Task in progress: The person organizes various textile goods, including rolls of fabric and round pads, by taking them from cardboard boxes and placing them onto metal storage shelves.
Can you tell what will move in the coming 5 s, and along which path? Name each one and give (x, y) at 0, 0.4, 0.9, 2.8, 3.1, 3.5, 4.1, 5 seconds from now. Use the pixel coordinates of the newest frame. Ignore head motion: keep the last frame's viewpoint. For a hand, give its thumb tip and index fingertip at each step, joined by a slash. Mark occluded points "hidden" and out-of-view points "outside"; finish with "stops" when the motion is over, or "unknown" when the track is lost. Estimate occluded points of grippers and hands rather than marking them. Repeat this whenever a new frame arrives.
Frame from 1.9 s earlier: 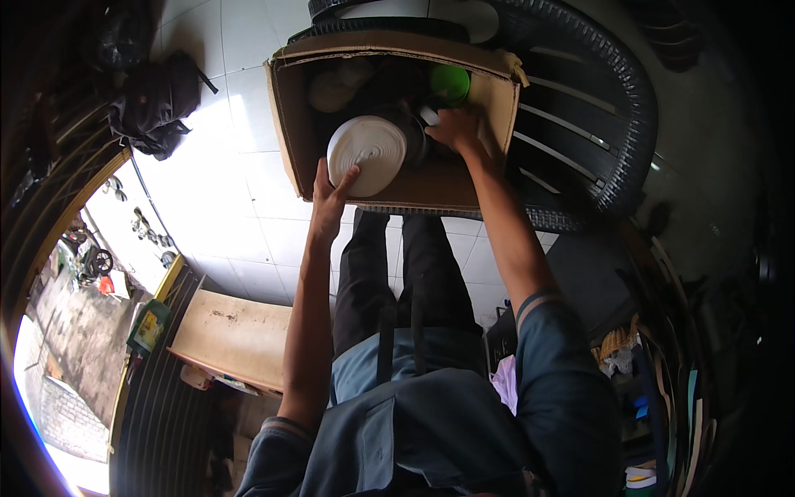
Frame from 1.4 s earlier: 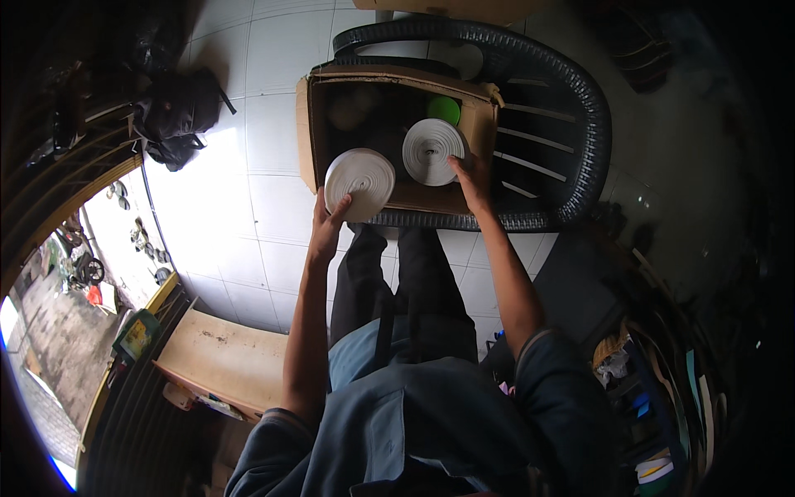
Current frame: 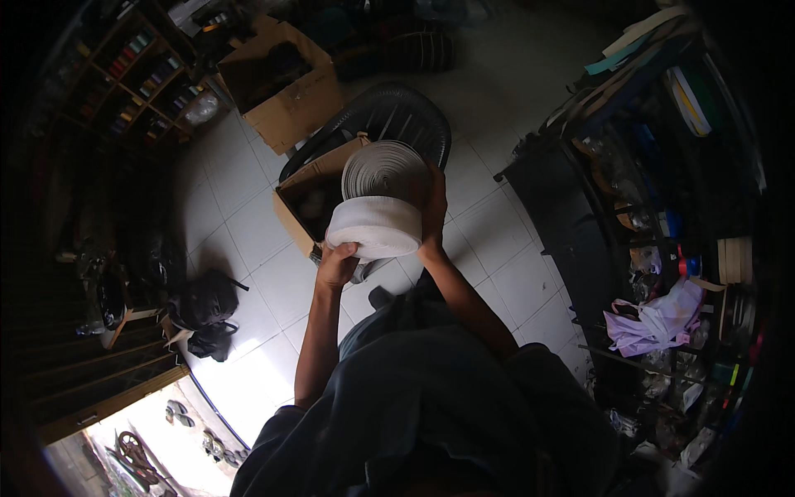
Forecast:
white webbing roll: (374, 227) (465, 255) (579, 286) (720, 131) (707, 125) (690, 154) (679, 165) hidden
light grey webbing roll: (386, 175) (541, 241) (635, 289) (747, 173) hidden hidden hidden hidden
left hand: (349, 247)/(354, 215) (440, 258)/(468, 215) (573, 286)/(578, 261) (722, 126)/(713, 115) (708, 118)/(699, 111) (685, 133)/(680, 141) (672, 136)/(671, 150) unknown
right hand: (407, 186)/(426, 159) (544, 226)/(547, 202) (621, 294)/(632, 282) unknown

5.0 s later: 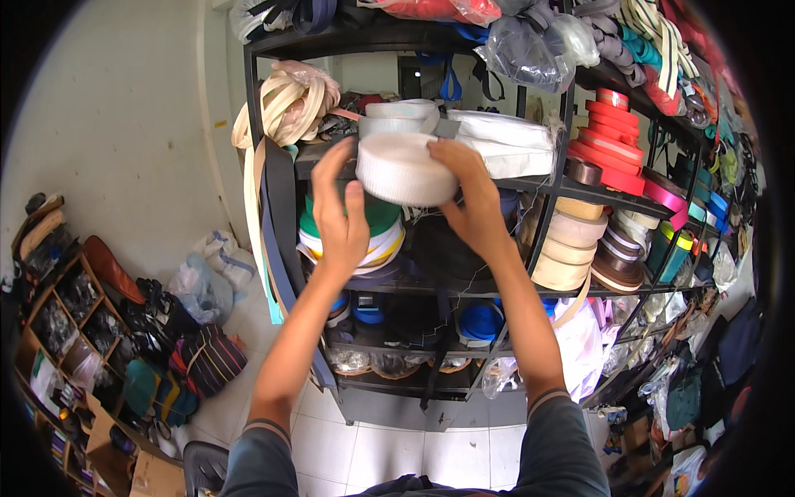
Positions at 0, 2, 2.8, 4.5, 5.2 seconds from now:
white webbing roll: (406, 169) hidden hidden hidden (402, 91)
left hand: (360, 176)/(349, 146) outside unknown
right hand: (443, 196)/(435, 154) outside outside outside outside

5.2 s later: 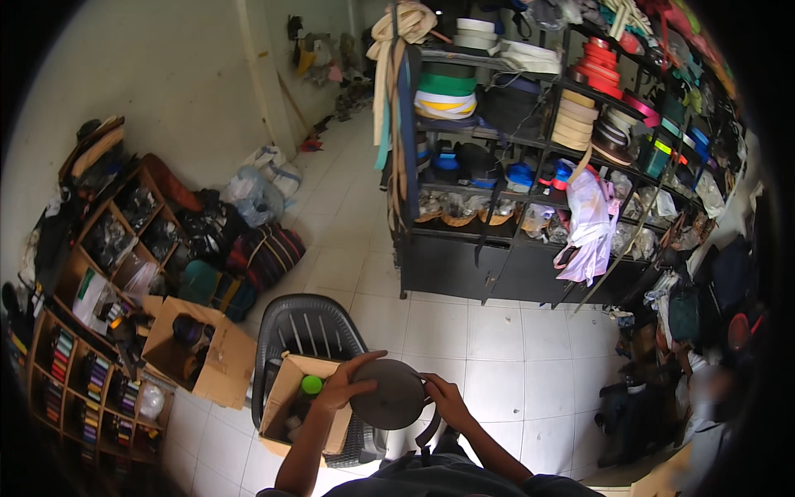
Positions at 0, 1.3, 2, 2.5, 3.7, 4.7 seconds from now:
dark grey webbing roll: (388, 393) (517, 160) (505, 55) (483, 4) hidden hidden
left hand: (380, 385)/(386, 355) (505, 164)/(482, 132) (505, 66)/(496, 37) (480, 11)/outside (426, 240)/(425, 241) outside
right hand: (428, 383)/(419, 374) (516, 191)/(556, 146) (513, 68)/(528, 45) (490, 9)/outside (481, 205)/(475, 190) (369, 472)/(355, 471)

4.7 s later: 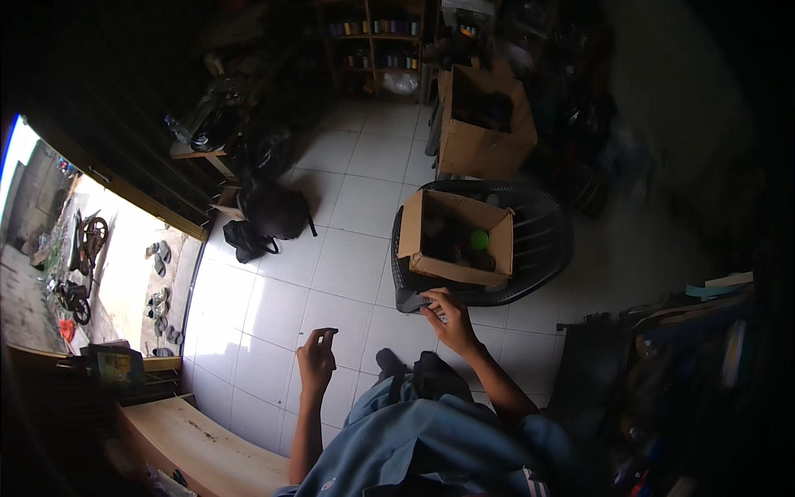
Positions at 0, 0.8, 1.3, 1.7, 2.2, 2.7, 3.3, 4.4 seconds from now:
large black webbing roll: hidden hidden hidden (470, 115) (470, 115) (470, 115) (467, 130) (420, 129)
left hand: (328, 336)/(336, 335) (278, 167)/(279, 159) (322, 71)/(321, 58) (390, 45)/(395, 44) (453, 56)/(459, 57) (481, 119)/(486, 122) (476, 131)/(485, 138) (458, 160)/(470, 165)
right hand: (424, 310)/(425, 296) (369, 146)/(372, 134) (386, 89)/(404, 73) (426, 74)/(446, 67) (473, 70)/(495, 79) (481, 96)/(494, 113) (470, 104)/(474, 122) (420, 127)/(425, 135)

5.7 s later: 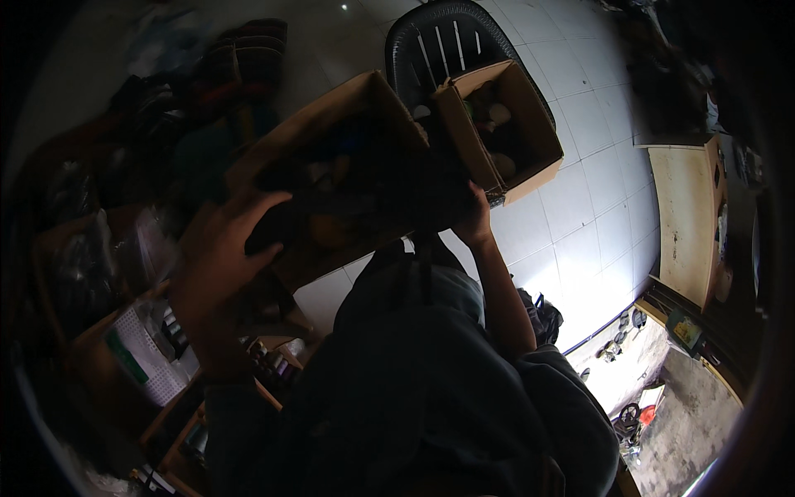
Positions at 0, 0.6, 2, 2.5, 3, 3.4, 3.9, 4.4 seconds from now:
large black webbing roll: (429, 193) (473, 180) (434, 213) (360, 180) (342, 171) stops
small black webbing roll: (276, 224) (343, 187) (350, 177) (281, 201) (358, 182) (365, 160) (378, 160) (409, 173)
left hand: (278, 250)/(290, 191) (351, 197)/(344, 170) (336, 149)/(337, 153) (259, 196)/(255, 188) (363, 192)/(354, 166) (351, 141)/(346, 140) (373, 142)/(371, 137) (413, 192)/(385, 159)
right hand: (473, 181)/(446, 173) (519, 179)/(489, 159) (464, 236)/(450, 228) (411, 189)/(402, 178) (374, 174)/(375, 161) (374, 159)/(382, 146) (376, 165)/(391, 142) (433, 161)/(431, 157)

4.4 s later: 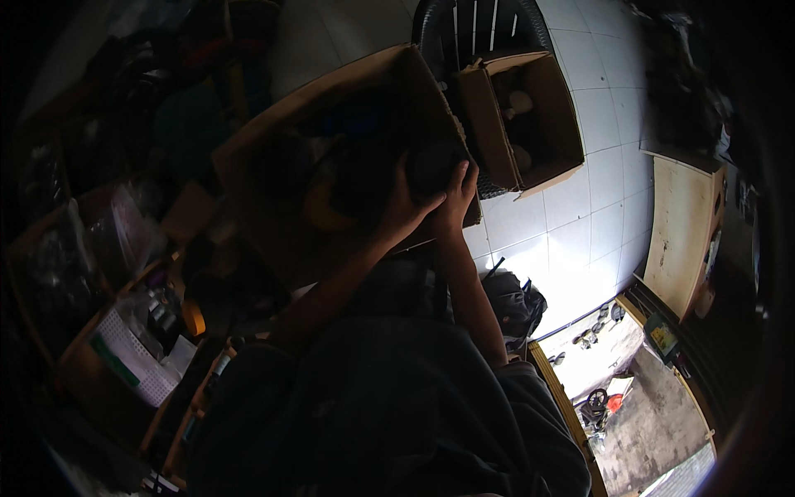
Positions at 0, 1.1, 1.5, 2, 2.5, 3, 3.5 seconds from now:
small black webbing roll: (434, 169) (404, 152) (419, 154) (423, 177) (395, 188) (282, 235) (337, 235)
medium black webbing roll: hidden (361, 182) (367, 187) (372, 190) (327, 181) (209, 230) (219, 259)
left hand: (437, 193)/(408, 150) (396, 169)/(394, 167) (341, 190)/(332, 179) (348, 196)/(331, 179) (313, 201)/(295, 186) (233, 265)/(203, 247) (231, 260)/(187, 238)
right hand: (465, 161)/(459, 152) (414, 158)/(416, 146) (411, 159)/(429, 142) (412, 182)/(428, 157) (389, 198)/(391, 174) (292, 267)/(279, 248) (332, 250)/(315, 213)

